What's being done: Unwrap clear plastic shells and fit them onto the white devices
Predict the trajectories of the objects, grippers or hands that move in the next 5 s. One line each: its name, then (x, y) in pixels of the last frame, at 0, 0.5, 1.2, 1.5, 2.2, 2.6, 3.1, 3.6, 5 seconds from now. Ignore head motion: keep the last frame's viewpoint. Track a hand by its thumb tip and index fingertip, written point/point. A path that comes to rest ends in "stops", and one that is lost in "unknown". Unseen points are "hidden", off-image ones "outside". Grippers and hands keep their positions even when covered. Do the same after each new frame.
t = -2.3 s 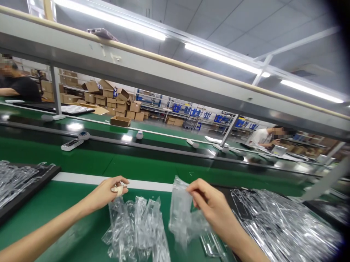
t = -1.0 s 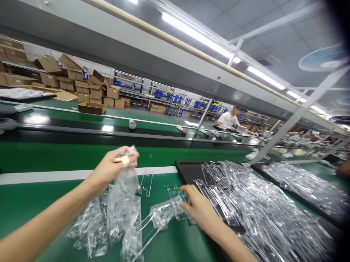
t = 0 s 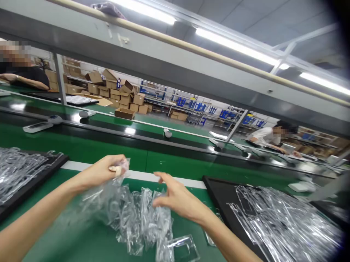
bundle of bagged clear shells: (139, 220) (144, 219) (143, 219) (142, 217) (145, 204) hidden hidden hidden hidden
bunch of empty plastic bags: (98, 198) (90, 217) (98, 217) (97, 214) (86, 201) (90, 183) (129, 195) (119, 192) (84, 191)
clear plastic bag: hidden hidden (159, 218) (157, 216) (155, 182) (156, 167) hidden hidden hidden
clear plastic bag: hidden hidden hidden hidden (168, 226) (168, 226) (168, 226) (167, 238) hidden
left hand: (128, 173)/(126, 172) (121, 195)/(124, 190) (126, 188)/(127, 188) (126, 188)/(121, 189) (126, 169)/(119, 177) (122, 148)/(117, 151) (145, 166)/(140, 152) (130, 162)/(125, 164) (102, 155)/(99, 160)
right hand: (153, 200)/(154, 175) (159, 188)/(157, 184) (154, 193)/(144, 188) (152, 192)/(148, 197) (168, 178)/(161, 183) (169, 162)/(163, 163) (140, 157)/(142, 148) (176, 211)/(169, 208) (136, 202)/(135, 198)

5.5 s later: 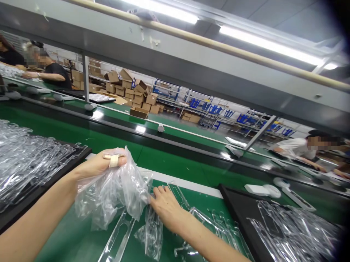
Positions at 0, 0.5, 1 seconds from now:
clear plastic bag: (151, 233) (152, 228) (183, 223)
right hand: (158, 205)/(151, 201) (176, 205)/(168, 209) (195, 202)/(190, 202)

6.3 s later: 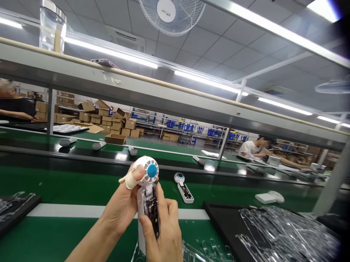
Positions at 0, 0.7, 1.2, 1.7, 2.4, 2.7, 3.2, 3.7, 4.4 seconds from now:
white handheld device: (148, 196) (150, 186) (147, 181) (116, 179) (84, 177) stops
white handheld device: (184, 188) (184, 188) (184, 188) (184, 188) (166, 170) (161, 175) (150, 175) stops
clear plastic shell: (151, 210) (159, 203) (159, 197) (120, 189) (82, 182) stops
clear plastic shell: hidden hidden hidden (162, 219) (173, 196) (153, 198) (152, 196) (164, 192) (158, 193)
left hand: (144, 165)/(148, 165) (163, 180)/(163, 179) (159, 176)/(155, 176) unknown
right hand: (145, 212)/(160, 184) (159, 204)/(162, 182) (171, 183)/(162, 197) (179, 226)/(160, 222) (180, 194)/(173, 188) (154, 197)/(155, 181) (154, 205)/(160, 184) (178, 179)/(169, 189) (169, 179)/(162, 192)

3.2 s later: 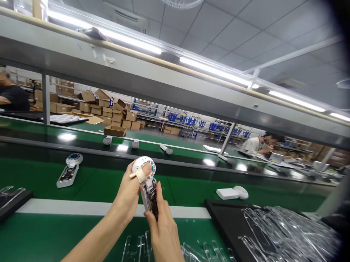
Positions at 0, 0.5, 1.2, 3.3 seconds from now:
white handheld device: (232, 193) (232, 193) (232, 193) (176, 177)
clear plastic shell: (151, 198) (165, 195) (158, 193) hidden
left hand: (150, 164)/(147, 162) (167, 179)/(162, 172) (159, 177)/(155, 174) (185, 168)/(178, 158)
right hand: (153, 207)/(160, 184) (181, 180)/(170, 190) (170, 178)/(162, 191) (199, 223)/(182, 211)

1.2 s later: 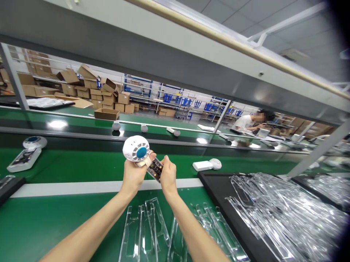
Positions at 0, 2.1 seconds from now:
white handheld device: (207, 165) (179, 152)
left hand: (156, 154)/(151, 151) (181, 145)/(174, 136)
right hand: (167, 154)/(159, 167) (194, 190)/(179, 181)

